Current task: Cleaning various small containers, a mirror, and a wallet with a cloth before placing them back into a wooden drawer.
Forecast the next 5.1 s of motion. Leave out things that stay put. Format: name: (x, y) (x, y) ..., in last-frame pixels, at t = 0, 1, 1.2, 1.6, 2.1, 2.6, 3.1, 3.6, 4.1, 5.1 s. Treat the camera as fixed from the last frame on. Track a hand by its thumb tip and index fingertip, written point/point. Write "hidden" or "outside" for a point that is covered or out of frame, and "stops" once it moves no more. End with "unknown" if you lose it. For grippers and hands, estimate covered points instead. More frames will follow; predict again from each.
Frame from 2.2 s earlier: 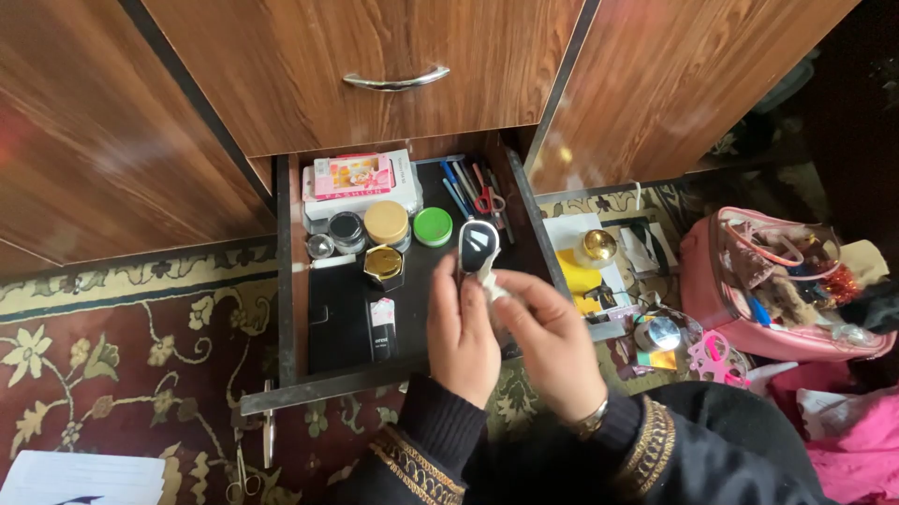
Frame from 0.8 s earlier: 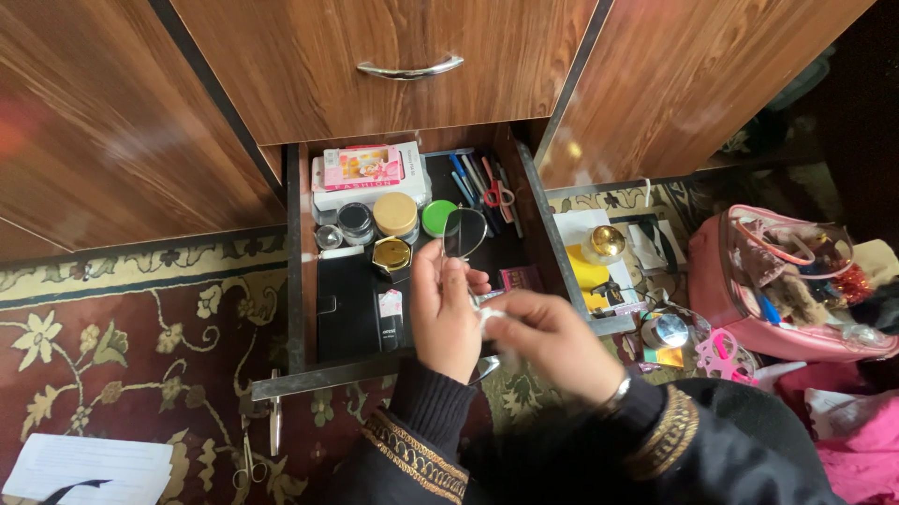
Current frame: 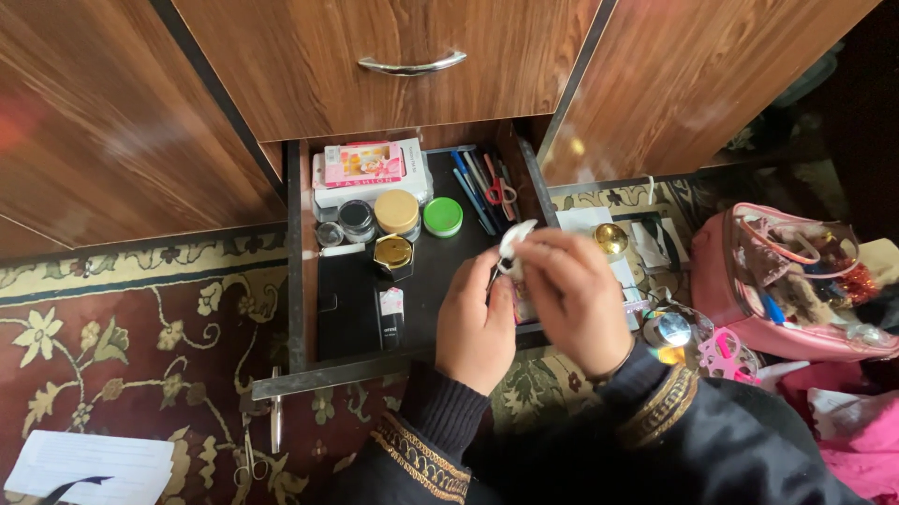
dark sunglasses: (497, 269) (488, 274) (487, 275) (475, 251) (388, 243) (334, 308) (324, 307) stops
white wiping cloth: (515, 240) (500, 251) (499, 253) (524, 213) (432, 296) (372, 327) (403, 310) (672, 284) (651, 332) (648, 405)
silver-lidded jar: (667, 330) (667, 330) (667, 330) (667, 330) (667, 330) (667, 330) (667, 330) (667, 330) (646, 329) (588, 328)
left hand: (500, 279)/(505, 249) (492, 276)/(501, 250) (490, 274)/(498, 250) (458, 265)/(461, 233) (310, 244)/(297, 213) (213, 273)/(194, 250) (238, 265)/(223, 243) (463, 279)/(461, 256) (504, 301)/(500, 284) (582, 325)/(575, 299)
right hand: (527, 262)/(513, 247) (507, 272)/(496, 256) (508, 272)/(494, 261) (543, 226)/(527, 215) (407, 266)/(412, 277) (339, 315)/(342, 315) (373, 299)/(356, 291) (681, 285)/(672, 259) (653, 336)/(660, 318) (599, 360)/(593, 296)

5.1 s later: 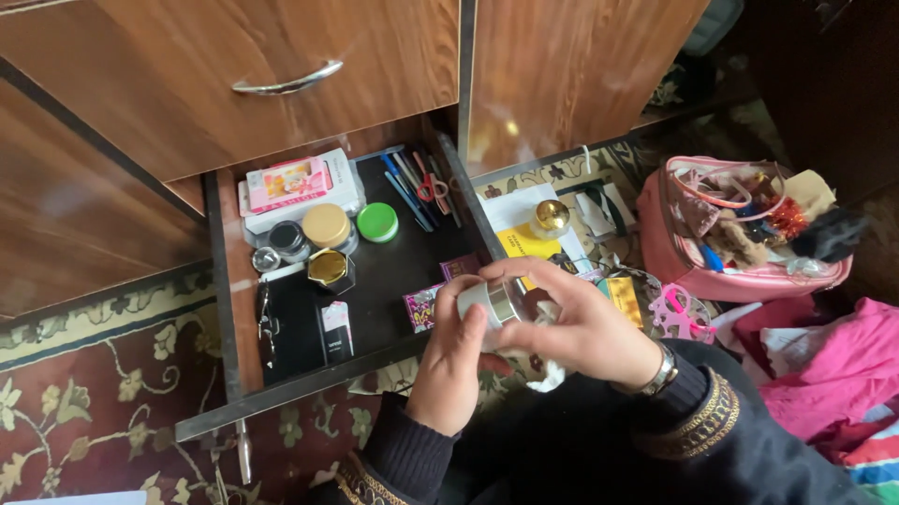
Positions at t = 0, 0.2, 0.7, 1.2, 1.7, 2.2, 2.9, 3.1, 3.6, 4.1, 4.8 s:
white wiping cloth: (548, 373) (541, 264) (426, 270) (428, 259) (429, 252) (430, 247) (563, 277) (600, 285) (688, 305) (769, 257) hidden
silver-lidded jar: (490, 307) (476, 315) (444, 325) (370, 283) (379, 261) (364, 260) stops
pink novelty glasses: (680, 313) (680, 313) (680, 313) (680, 313) (680, 313) (680, 313) (680, 313) (672, 324) (665, 303) (779, 191) (734, 203)
silver wire headband: hidden hidden hidden hidden hidden hidden hidden hidden hidden (681, 307) (665, 274)
left hand: (477, 306)/(484, 280) (440, 300)/(476, 290) (408, 296)/(463, 319) (326, 275)/(370, 263) (217, 295)/(240, 257) (241, 287)/(267, 254) (436, 288)/(458, 286) (450, 292)/(464, 285) (456, 299)/(466, 290) (473, 305)/(477, 294) (477, 309)/(481, 298)
right hand: (498, 338)/(487, 275) (580, 278)/(580, 302) (466, 341)/(437, 286) (414, 296)/(392, 231) (389, 279)/(396, 258) (400, 235)/(393, 211) (654, 292)/(655, 287) (659, 309)/(660, 290) (673, 283)/(673, 288) (800, 227)/(788, 240) (681, 307)/(671, 308)

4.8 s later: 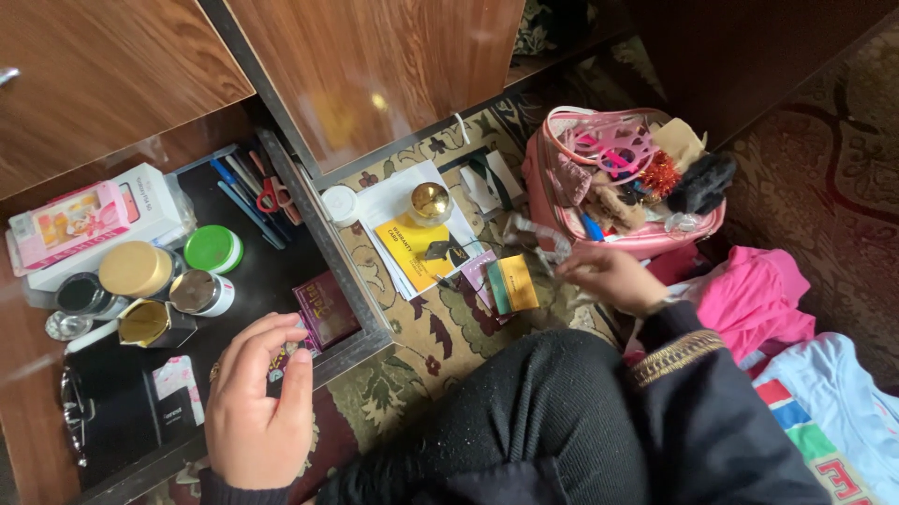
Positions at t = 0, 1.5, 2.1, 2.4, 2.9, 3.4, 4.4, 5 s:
silver wire headband: (545, 245) (609, 163) stops
ID card with green lanyard: (489, 181) (483, 176) (204, 172) (208, 168) (214, 190) (208, 172) (219, 173) (219, 173)
left hand: (299, 353)/(304, 338) (297, 352)/(305, 333) (202, 365)/(218, 349) (214, 367)/(226, 351) (218, 365)/(227, 348) (218, 366)/(228, 350) (244, 357)/(248, 340) (243, 350)/(248, 337)
right hand: (564, 278)/(556, 279) (513, 196)/(511, 187) (244, 196)/(270, 197) (237, 165)/(257, 188) (284, 209)/(256, 181) (246, 221)/(239, 177) (470, 211)/(477, 209) (411, 207)/(440, 182)

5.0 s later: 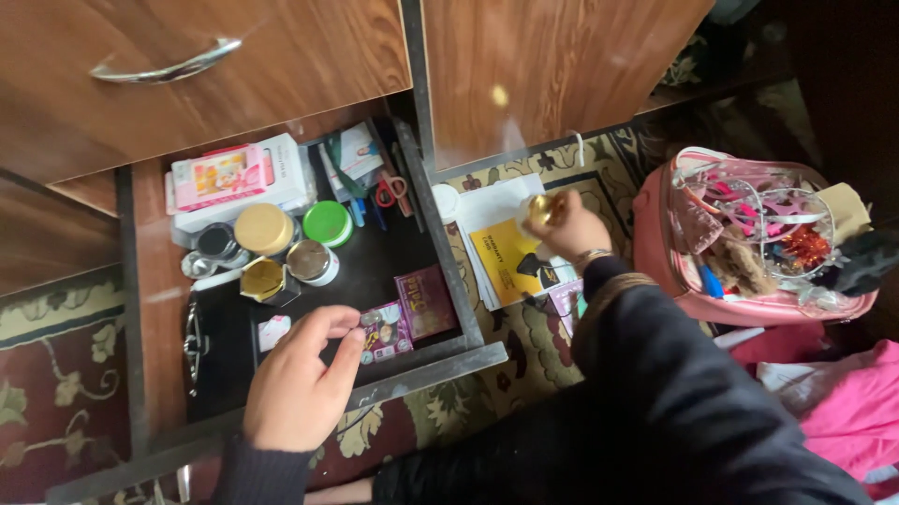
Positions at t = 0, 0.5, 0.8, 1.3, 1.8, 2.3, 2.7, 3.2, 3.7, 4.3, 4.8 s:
white wiping cloth: hidden (431, 410) (377, 305) (367, 349) (330, 423) (329, 383) (413, 337) hidden hidden hidden hidden
frosted jar with gold domed lid: (544, 213) (373, 324) (383, 350) (376, 380) (368, 363) (363, 353) (371, 398) (314, 322) (311, 314) (318, 347) (316, 353)
left hand: (356, 335)/(358, 321) (317, 322)/(372, 275) (324, 357)/(360, 304) (335, 381)/(356, 321) (314, 379)/(352, 327) (303, 387)/(356, 337) (403, 438)/(335, 375) (253, 315)/(296, 278) (91, 324)/(117, 281) (181, 317)/(184, 274) (304, 325)/(308, 285)
right hand: (521, 224)/(552, 203) (377, 398)/(353, 275) (425, 277)/(420, 291) (393, 360)/(367, 352) (343, 456)/(328, 448) (342, 456)/(325, 446) (415, 342)/(398, 336) (312, 406)/(296, 269) (318, 360)/(307, 284) (335, 376)/(311, 316) (550, 253)/(533, 219)

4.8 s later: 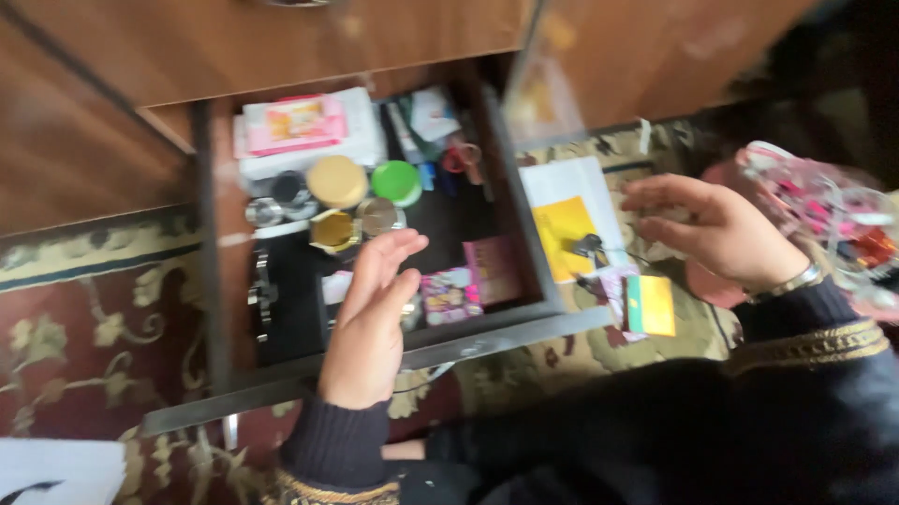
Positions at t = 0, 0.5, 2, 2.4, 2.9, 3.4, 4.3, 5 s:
white wiping cloth: hidden hidden (567, 339) (599, 355) (578, 414) (603, 450) (643, 375) (678, 346)
black charger with cable: (590, 248) (590, 248) (524, 310) (526, 290) (505, 298) (535, 334) (600, 248) (592, 234)
left hand: (411, 275)/(413, 237) (455, 301)/(454, 272) (535, 365)/(531, 331) (513, 355)/(530, 314) (539, 389)/(513, 317) (541, 425)/(576, 360) (498, 330)/(498, 308) (550, 365)/(559, 350)
right hand: (642, 229)/(624, 195) (647, 263)/(636, 250) (568, 371)/(559, 374) (635, 377)/(619, 378) (547, 391)/(529, 381) (583, 423)/(541, 335) (646, 322)/(666, 277) (629, 309)/(660, 286)

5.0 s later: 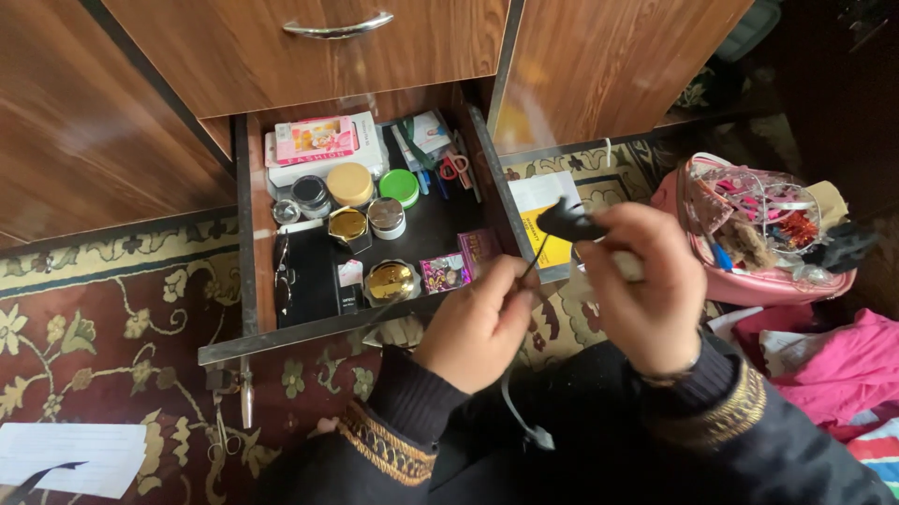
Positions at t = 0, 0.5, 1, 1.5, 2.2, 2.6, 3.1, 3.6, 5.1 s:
white wiping cloth: (622, 267) (580, 274) (540, 280) (558, 329) (481, 274) (445, 249) (431, 162) (431, 157) hidden
black charger with cable: (566, 223) (521, 295) (488, 241) (485, 320) (434, 264) (395, 221) (398, 123) (392, 123) (439, 112)
small yellow and green box: (627, 292) (627, 292) (627, 292) (627, 292) (627, 292) hidden hidden hidden (609, 297)
left hand: (528, 299)/(534, 286) (502, 305)/(503, 291) (501, 292)/(499, 296) (488, 297)/(470, 299) (446, 283)/(441, 278) (409, 248)/(377, 204) (387, 242)/(379, 222) (401, 245)/(389, 232) (500, 270)/(490, 257)
right hand: (585, 245)/(604, 219) (556, 303)/(528, 288) (505, 266)/(517, 232) (526, 315)/(494, 291) (464, 261)/(440, 250) (417, 255)/(409, 220) (415, 144)/(419, 138) (415, 135)/(393, 120) (603, 303)/(612, 291)

